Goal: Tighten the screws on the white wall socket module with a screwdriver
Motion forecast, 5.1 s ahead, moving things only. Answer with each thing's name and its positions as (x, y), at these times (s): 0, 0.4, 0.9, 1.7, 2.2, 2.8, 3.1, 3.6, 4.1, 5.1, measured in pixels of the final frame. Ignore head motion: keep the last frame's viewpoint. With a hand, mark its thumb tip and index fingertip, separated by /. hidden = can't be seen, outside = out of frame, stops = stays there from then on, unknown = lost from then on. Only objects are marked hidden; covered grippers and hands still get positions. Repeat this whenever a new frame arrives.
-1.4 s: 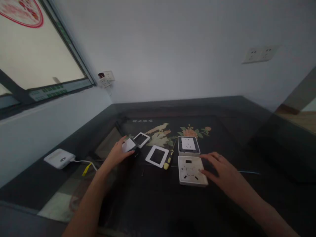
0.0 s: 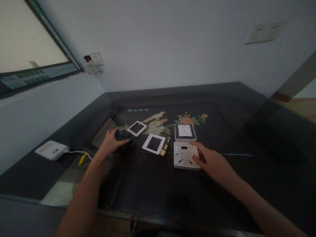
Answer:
black-backed socket module: (125, 137) (128, 137) (130, 136) (133, 137) (131, 136) (130, 136) stops
empty white mounting box: (187, 156) (176, 165) (144, 170) (132, 171) (129, 166) (128, 162) stops
white wall socket module in its box: (185, 132) (185, 132) (185, 132) (185, 132) (185, 132) (183, 134) (184, 133) (186, 149) (186, 160) (189, 160)
yellow and black screwdriver: (165, 145) (165, 145) (165, 145) (165, 145) (165, 145) (165, 145) (165, 145) (165, 145) (169, 144) (233, 126)
left hand: (128, 140)/(120, 129) (130, 140)/(122, 130) (133, 141)/(126, 129) (138, 142)/(131, 128) (133, 139)/(130, 128) (144, 155)/(145, 136) (146, 160)/(149, 139) (161, 151)/(162, 141) (167, 150)/(170, 140) (189, 164)/(189, 149)
right hand: (194, 156)/(190, 145) (184, 165)/(176, 153) (150, 172)/(149, 155) (137, 176)/(140, 158) (133, 171)/(137, 152) (176, 141)/(174, 128) (181, 142)/(179, 127) (185, 162)/(181, 142) (185, 174)/(181, 151) (217, 131)/(229, 118)

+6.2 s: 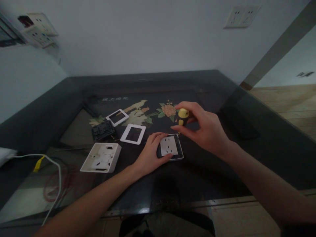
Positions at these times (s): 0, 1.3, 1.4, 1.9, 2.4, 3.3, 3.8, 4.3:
right hand: (173, 127)/(174, 110) (177, 113)/(169, 100) (180, 113)/(170, 104) (179, 113)/(168, 104) (175, 113)/(169, 104) (169, 118)/(170, 109) (173, 116)/(166, 107) (180, 111)/(165, 106)

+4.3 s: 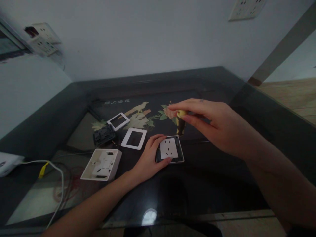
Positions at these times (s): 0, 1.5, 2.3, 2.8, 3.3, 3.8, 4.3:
right hand: (180, 117)/(164, 111) (174, 121)/(165, 111) (177, 122)/(163, 105) stops

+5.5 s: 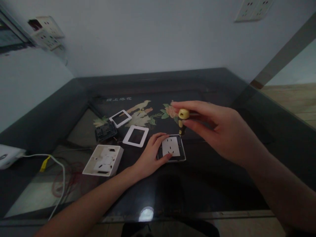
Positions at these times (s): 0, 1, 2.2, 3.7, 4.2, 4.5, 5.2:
white wall socket module in its box: (171, 148) (171, 148) (171, 148) (175, 157) (171, 151) (170, 148) (171, 148)
yellow and black screwdriver: (183, 121) (183, 122) (183, 125) (175, 123) (144, 112) (149, 115) (153, 118)
left hand: (171, 154)/(170, 136) (170, 154)/(171, 137) (171, 154)/(170, 136) (166, 129)/(170, 112) (151, 106)/(149, 100) (155, 112)/(151, 103) (158, 116)/(155, 108)
right hand: (184, 121)/(170, 108) (185, 123)/(169, 110) (179, 126)/(170, 115) (174, 128)/(174, 106) (167, 158)/(162, 129) (167, 164)/(160, 135) (167, 162)/(162, 136)

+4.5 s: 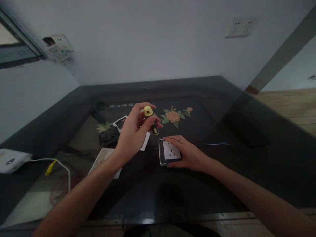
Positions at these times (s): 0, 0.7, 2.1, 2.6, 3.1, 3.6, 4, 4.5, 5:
yellow and black screwdriver: (152, 120) (155, 123) (158, 125) (159, 129) (157, 131) (155, 132) (155, 132) (157, 133) (154, 127)
left hand: (157, 117)/(154, 109) (159, 120)/(157, 113) (158, 129)/(167, 109) (169, 133)/(169, 121) (157, 133)/(168, 120) (154, 132)/(168, 112) (163, 130)/(163, 126) (164, 134)/(166, 127) (157, 129)/(163, 114)
right hand: (168, 166)/(161, 139) (168, 165)/(163, 140) (168, 164)/(161, 140) (165, 172)/(159, 145) stops

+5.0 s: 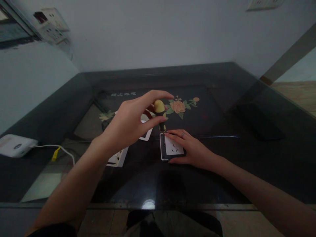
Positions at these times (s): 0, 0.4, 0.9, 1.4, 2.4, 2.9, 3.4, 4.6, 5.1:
yellow and black screwdriver: (160, 115) (159, 115) (159, 120) (162, 118) (158, 117) (162, 120) (163, 119) (162, 119) (166, 124)
left hand: (164, 118)/(171, 100) (160, 118)/(169, 103) (164, 123)/(175, 108) (167, 117)/(172, 106) (162, 115)/(166, 106) (164, 122)/(175, 109) (168, 121)/(178, 103) (168, 117)/(175, 106) (173, 123)/(176, 112)
right hand: (170, 161)/(163, 135) (169, 159)/(163, 135) (169, 158)/(163, 134) (169, 158)/(164, 135) (170, 164)/(163, 135) (173, 155)/(167, 131) (179, 163)/(168, 135) stops

